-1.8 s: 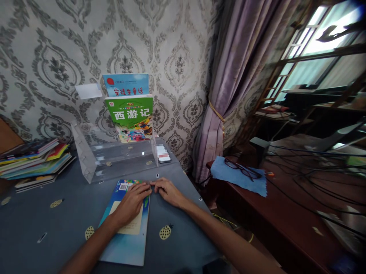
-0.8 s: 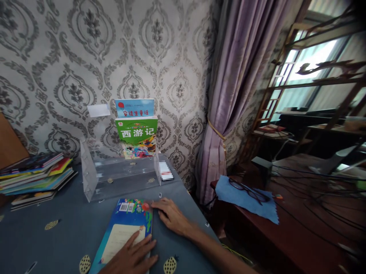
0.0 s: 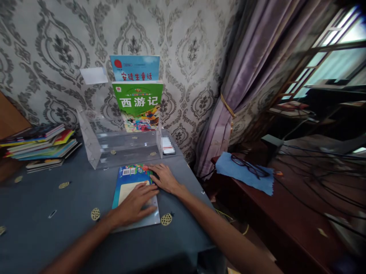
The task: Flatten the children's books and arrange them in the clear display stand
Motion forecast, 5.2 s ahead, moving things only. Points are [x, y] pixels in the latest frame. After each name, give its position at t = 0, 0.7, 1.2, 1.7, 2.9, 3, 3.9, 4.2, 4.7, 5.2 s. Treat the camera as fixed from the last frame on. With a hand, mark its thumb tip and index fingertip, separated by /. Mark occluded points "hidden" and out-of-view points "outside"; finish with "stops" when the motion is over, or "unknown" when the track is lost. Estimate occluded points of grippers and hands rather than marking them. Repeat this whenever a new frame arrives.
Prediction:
left hand: [155, 208]/[160, 192] [149, 174]/[152, 168] [149, 175]/[153, 168] [149, 182]/[155, 179] [151, 224]/[159, 212] [152, 222]/[160, 211] [151, 221]/[161, 214] [150, 229]/[160, 214] [139, 239]/[153, 220] [109, 251]/[125, 226]
right hand: [151, 175]/[146, 168] [156, 173]/[150, 160] [155, 173]/[149, 163] [152, 172]/[149, 163] [149, 176]/[147, 165] [149, 175]/[146, 166] [148, 180]/[146, 169] [152, 196]/[148, 184] [156, 212]/[151, 193] [156, 213]/[151, 193]

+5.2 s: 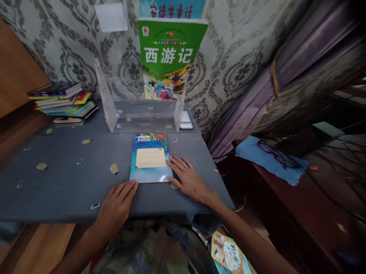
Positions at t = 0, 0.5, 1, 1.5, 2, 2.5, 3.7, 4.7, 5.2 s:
blue children's book with carp cover: [150, 157] [150, 157] [150, 157] [150, 157] [150, 157] [150, 157] [154, 164] [159, 203] [161, 217]
left hand: [127, 196]/[141, 182] [130, 194]/[137, 184] [131, 193]/[138, 184] [130, 193]/[138, 183] [135, 184]/[139, 182] [139, 145]/[146, 143] [142, 148]/[147, 142] [141, 183]/[149, 172] unknown
right hand: [168, 178]/[165, 162] [152, 186]/[143, 176] [134, 178]/[125, 171] [136, 149]/[130, 144] [138, 145]/[133, 140] [144, 141]/[138, 136] [158, 148]/[157, 138] [164, 184]/[159, 168] [184, 230]/[172, 206]

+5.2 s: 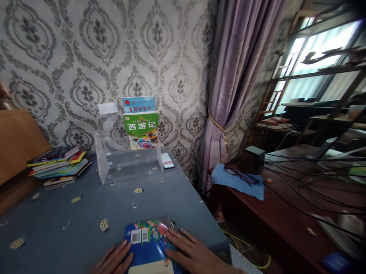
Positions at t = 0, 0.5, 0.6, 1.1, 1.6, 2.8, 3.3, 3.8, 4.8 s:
blue children's book with carp cover: [152, 263] [152, 262] [149, 255] [144, 187] [143, 173] [145, 175] [146, 171] [144, 170] [142, 169]
right hand: outside/[164, 251] [177, 264]/[163, 246] [172, 247]/[160, 235] [159, 186]/[156, 189] [156, 180]/[154, 181] [158, 181]/[155, 178] [158, 178]/[158, 180] [158, 177]/[158, 182] [160, 147]/[154, 150]

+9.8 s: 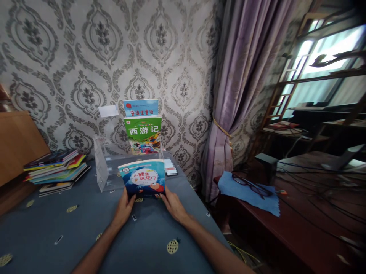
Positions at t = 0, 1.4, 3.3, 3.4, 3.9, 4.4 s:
blue children's book with carp cover: [144, 180] [144, 181] [135, 126] [135, 125] [139, 126] [140, 127]
left hand: [135, 193]/[131, 181] [134, 192]/[131, 191] [129, 140]/[124, 132] stops
right hand: [160, 194]/[158, 189] [163, 191]/[160, 190] [154, 133]/[153, 133] [154, 133]/[153, 132] [155, 134]/[154, 135] [156, 135]/[155, 134]

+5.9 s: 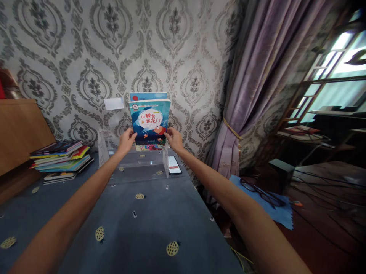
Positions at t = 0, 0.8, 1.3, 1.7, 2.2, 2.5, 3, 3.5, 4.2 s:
blue children's book with carp cover: [150, 122] [149, 124] [150, 125] [151, 126] [152, 127] [151, 127] [150, 129] stops

